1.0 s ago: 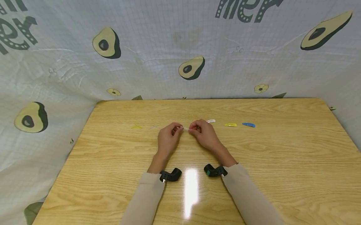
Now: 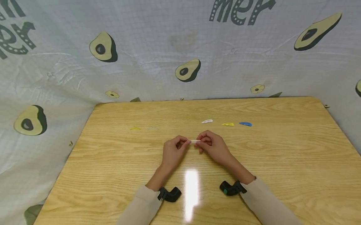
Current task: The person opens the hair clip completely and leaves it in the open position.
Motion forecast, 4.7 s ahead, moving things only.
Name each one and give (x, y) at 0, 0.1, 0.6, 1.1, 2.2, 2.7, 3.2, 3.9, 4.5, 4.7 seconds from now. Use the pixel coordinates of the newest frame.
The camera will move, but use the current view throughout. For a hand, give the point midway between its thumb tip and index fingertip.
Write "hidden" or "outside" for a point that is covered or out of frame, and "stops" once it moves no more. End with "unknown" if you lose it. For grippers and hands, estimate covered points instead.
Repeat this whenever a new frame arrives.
white snap hair clip: (195, 141) (197, 143) (206, 153) (214, 156) (213, 158) (213, 158) (213, 158) (212, 156) (201, 144) (197, 139)
left hand: (188, 142) (190, 144) (199, 154) (207, 158) (205, 160) (205, 162) (205, 162) (205, 157) (193, 145) (189, 141)
right hand: (195, 141) (197, 143) (206, 153) (214, 158) (214, 159) (214, 160) (214, 160) (214, 159) (203, 146) (199, 140)

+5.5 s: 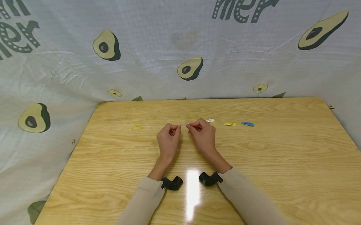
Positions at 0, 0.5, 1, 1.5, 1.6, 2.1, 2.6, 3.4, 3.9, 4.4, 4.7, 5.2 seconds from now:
white snap hair clip: (184, 124) (178, 123) (175, 125) stops
left hand: (177, 127) (171, 124) (168, 125) (167, 126) (167, 126) (166, 126) (166, 125) (166, 124) (172, 122) (192, 123) (200, 122) (201, 122)
right hand: (185, 125) (180, 125) (177, 125) (176, 124) (176, 124) (176, 125) (175, 125) (176, 124) (183, 122) (203, 120) (209, 122) (210, 121)

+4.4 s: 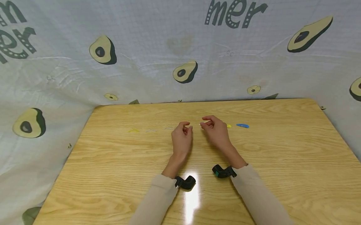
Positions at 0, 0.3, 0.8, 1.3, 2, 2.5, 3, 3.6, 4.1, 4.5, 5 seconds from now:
white snap hair clip: (204, 124) (204, 123) (205, 124) (205, 124) (205, 126) (204, 128) (206, 131) (206, 147) (207, 156) stops
left hand: (189, 125) (196, 124) (197, 124) (198, 124) (198, 122) (198, 124) (198, 131) (197, 146) (199, 156) (199, 159) (198, 160)
right hand: (199, 121) (205, 123) (206, 122) (206, 124) (205, 127) (204, 129) (206, 133) (206, 149) (208, 157) stops

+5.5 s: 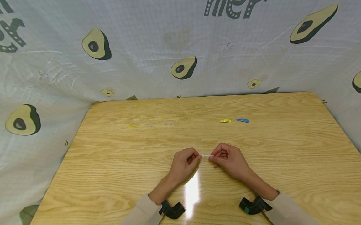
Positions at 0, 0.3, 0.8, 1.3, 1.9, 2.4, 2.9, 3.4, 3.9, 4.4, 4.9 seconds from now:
white snap hair clip: (207, 156) (207, 156) (206, 156) (207, 155) (206, 153) (205, 151) (202, 141) (199, 129) (196, 124) (194, 121) (193, 121)
left hand: (198, 158) (198, 159) (198, 161) (199, 159) (199, 155) (197, 152) (195, 143) (191, 132) (189, 125) (187, 122) (186, 122)
right hand: (208, 157) (208, 157) (208, 158) (208, 157) (208, 156) (207, 152) (205, 142) (200, 130) (198, 124) (196, 121) (195, 120)

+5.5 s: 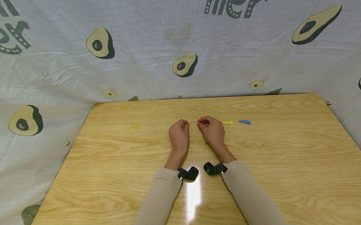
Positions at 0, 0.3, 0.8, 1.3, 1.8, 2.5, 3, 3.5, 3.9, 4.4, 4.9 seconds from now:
yellow snap hair clip: (227, 122) (227, 122) (227, 122) (227, 122) (226, 122) (227, 123) (226, 124) (226, 124) (225, 126) (220, 129) (216, 143)
left hand: (186, 123) (186, 123) (187, 121) (210, 122) (220, 123) (220, 124) (219, 125) (219, 123) (218, 123) (212, 128) (206, 143)
right hand: (195, 122) (195, 122) (198, 121) (218, 120) (229, 121) (229, 123) (229, 124) (228, 126) (227, 126) (221, 130) (216, 143)

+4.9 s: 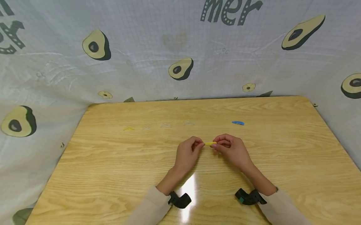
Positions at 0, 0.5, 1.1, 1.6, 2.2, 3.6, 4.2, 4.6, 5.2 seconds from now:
yellow snap hair clip: (210, 144) (201, 155) (200, 158) (199, 159) (199, 159) (203, 150) (209, 138) (212, 128) (213, 123)
left hand: (202, 144) (193, 156) (191, 159) (191, 160) (191, 161) (196, 151) (201, 140) (204, 131) (205, 125)
right hand: (211, 144) (201, 156) (200, 160) (200, 160) (200, 161) (206, 154) (212, 139) (214, 129) (214, 123)

